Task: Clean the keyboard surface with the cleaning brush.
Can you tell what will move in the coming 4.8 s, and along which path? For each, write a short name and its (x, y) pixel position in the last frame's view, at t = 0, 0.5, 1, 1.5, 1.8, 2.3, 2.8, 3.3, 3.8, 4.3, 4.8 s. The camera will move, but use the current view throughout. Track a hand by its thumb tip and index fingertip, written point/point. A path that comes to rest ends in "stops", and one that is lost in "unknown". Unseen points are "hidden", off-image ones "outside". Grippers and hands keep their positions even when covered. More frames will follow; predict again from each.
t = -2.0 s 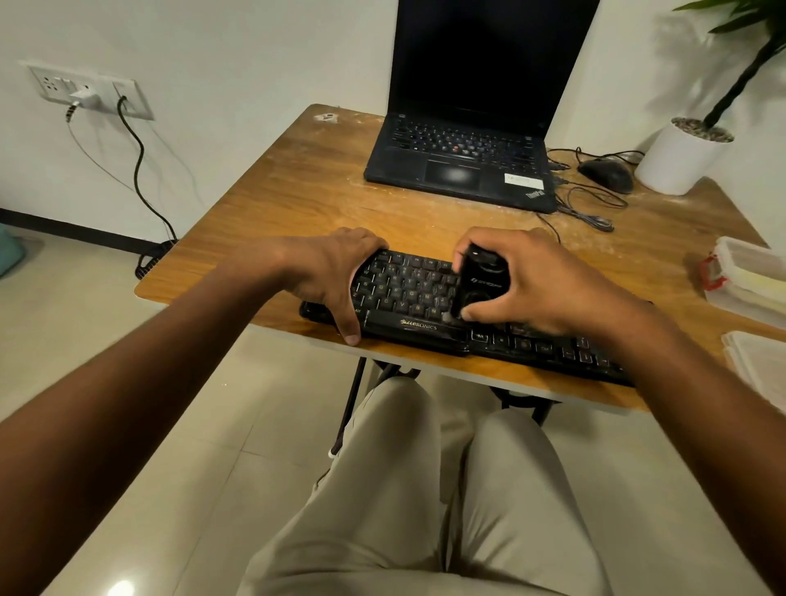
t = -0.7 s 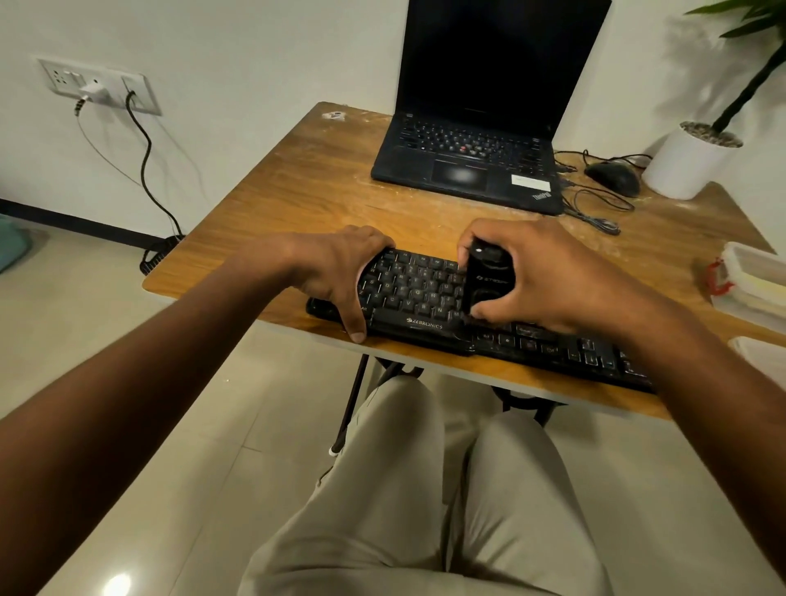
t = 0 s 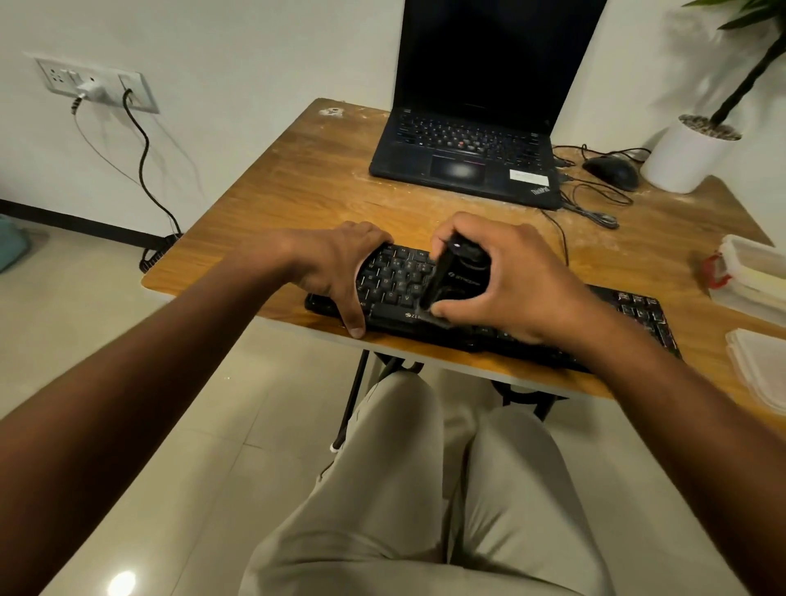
black cleaning brush: (454, 278) (511, 289) (474, 235) (440, 235) (439, 264) (441, 255) (431, 227) (436, 211) (458, 220) (475, 217) (473, 220)
right hand: (436, 313)/(434, 258) (489, 325)/(489, 267) (455, 264)/(457, 214) (424, 264)/(424, 214) (419, 292)/(420, 239) (422, 285)/(420, 232) (416, 260)/(413, 208) (419, 242)/(419, 190) (440, 248)/(443, 196) (457, 245)/(462, 194) (455, 246)/(458, 196)

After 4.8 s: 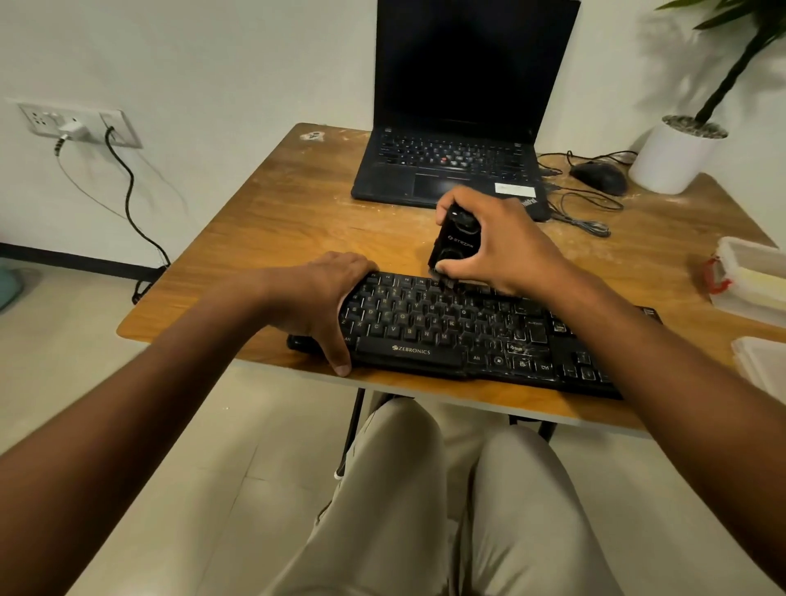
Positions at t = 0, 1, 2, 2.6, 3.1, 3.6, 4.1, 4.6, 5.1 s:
black cleaning brush: (456, 245) (451, 253) (421, 257) (444, 235) (468, 239) (555, 237) (503, 255) stops
left hand: (347, 368)/(380, 268) (347, 369)/(381, 268) (347, 367)/(381, 270) (347, 367)/(381, 268) (346, 369)/(381, 266) (394, 382)/(416, 260) (424, 382)/(438, 272) stops
right hand: (440, 271)/(439, 221) (435, 283)/(434, 234) (403, 287)/(402, 234) (429, 263)/(426, 214) (450, 268)/(452, 205) (523, 256)/(564, 174) (484, 284)/(489, 224) (485, 285)/(483, 226) (483, 282)/(480, 225)

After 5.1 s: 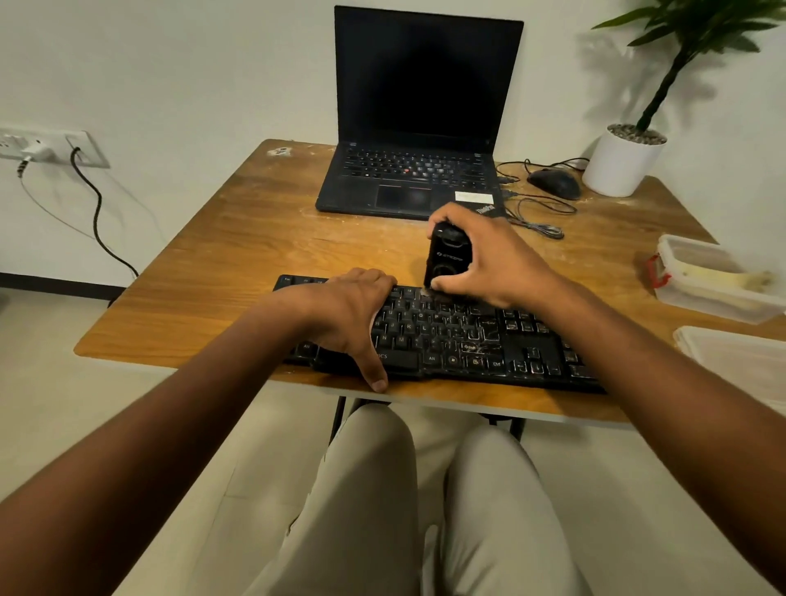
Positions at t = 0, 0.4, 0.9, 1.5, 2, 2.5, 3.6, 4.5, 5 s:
black cleaning brush: (448, 259) (450, 265) (441, 261) (473, 261) (471, 262) (433, 266) (445, 263) (504, 269) (457, 250)
right hand: (437, 286)/(430, 231) (437, 294)/(434, 237) (428, 290)/(426, 233) (456, 289)/(457, 235) (457, 290)/(456, 233) (416, 292)/(421, 235) (426, 291)/(432, 236) (489, 301)/(494, 229) (445, 270)/(464, 206)

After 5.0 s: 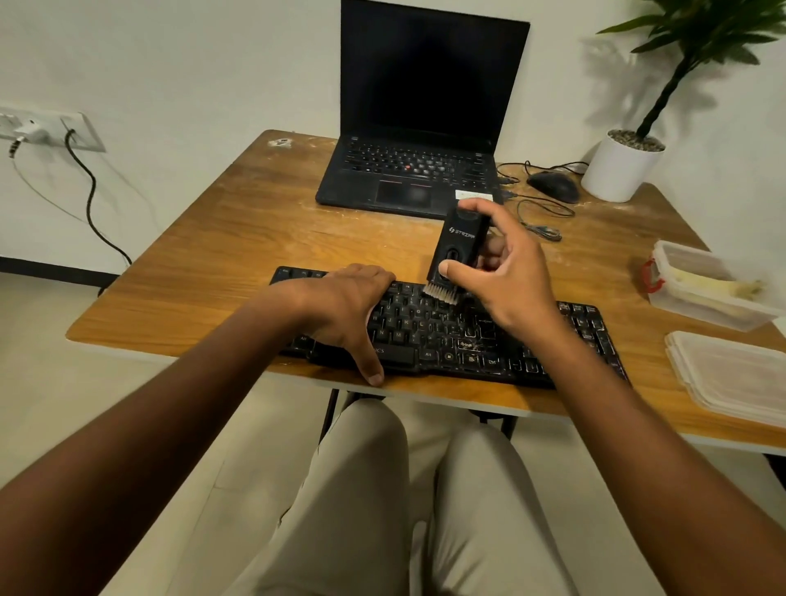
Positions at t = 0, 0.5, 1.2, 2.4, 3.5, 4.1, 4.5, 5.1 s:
black cleaning brush: (457, 248) (451, 265) (448, 252) (457, 291) (469, 284) (469, 289) (442, 281) (439, 289)
right hand: (443, 267)/(465, 204) (441, 292)/(445, 220) (436, 277)/(441, 207) (448, 316)/(445, 244) (457, 308)/(454, 242) (458, 313)/(447, 249) (431, 304)/(431, 240) (425, 308)/(427, 246)

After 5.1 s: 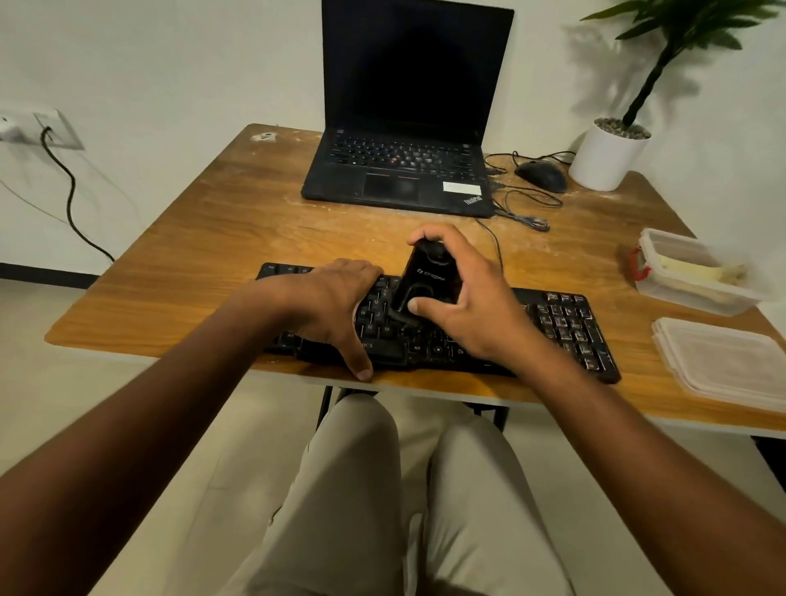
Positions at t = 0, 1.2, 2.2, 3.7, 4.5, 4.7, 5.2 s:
black cleaning brush: (426, 281) (416, 301) (440, 284) (495, 308) (431, 297) (476, 304) (476, 302)
right hand: (413, 301)/(412, 237) (404, 320)/(389, 258) (431, 308)/(426, 242) (483, 331)/(460, 272) (415, 320)/(407, 262) (469, 323)/(440, 274) (467, 322)/(444, 271)

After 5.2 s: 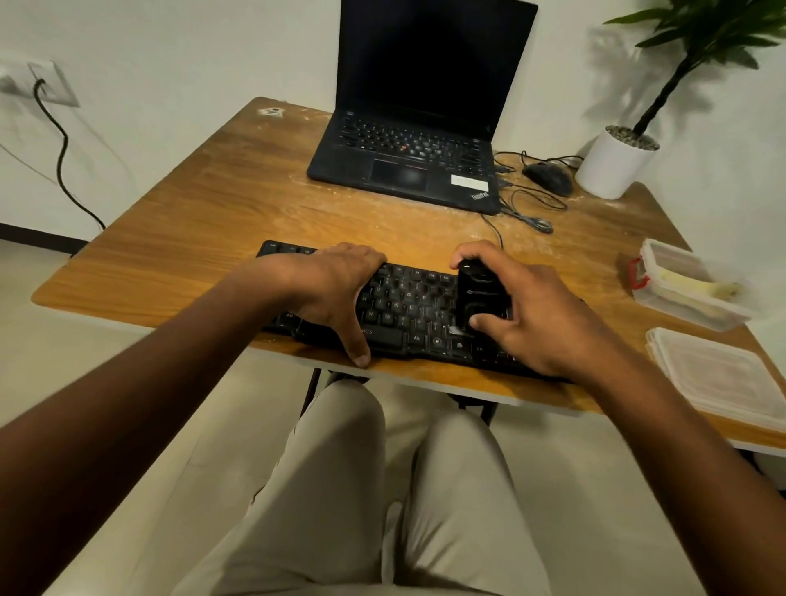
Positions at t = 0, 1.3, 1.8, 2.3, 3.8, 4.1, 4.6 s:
black cleaning brush: (480, 296) (439, 256) (466, 268) (481, 272) (449, 252) (481, 237) (495, 242)
right hand: (470, 316)/(452, 262) (429, 286)/(418, 218) (450, 295)/(443, 231) (471, 301)/(453, 237) (436, 277)/(438, 213) (465, 265)/(469, 197) (480, 272)/(478, 204)

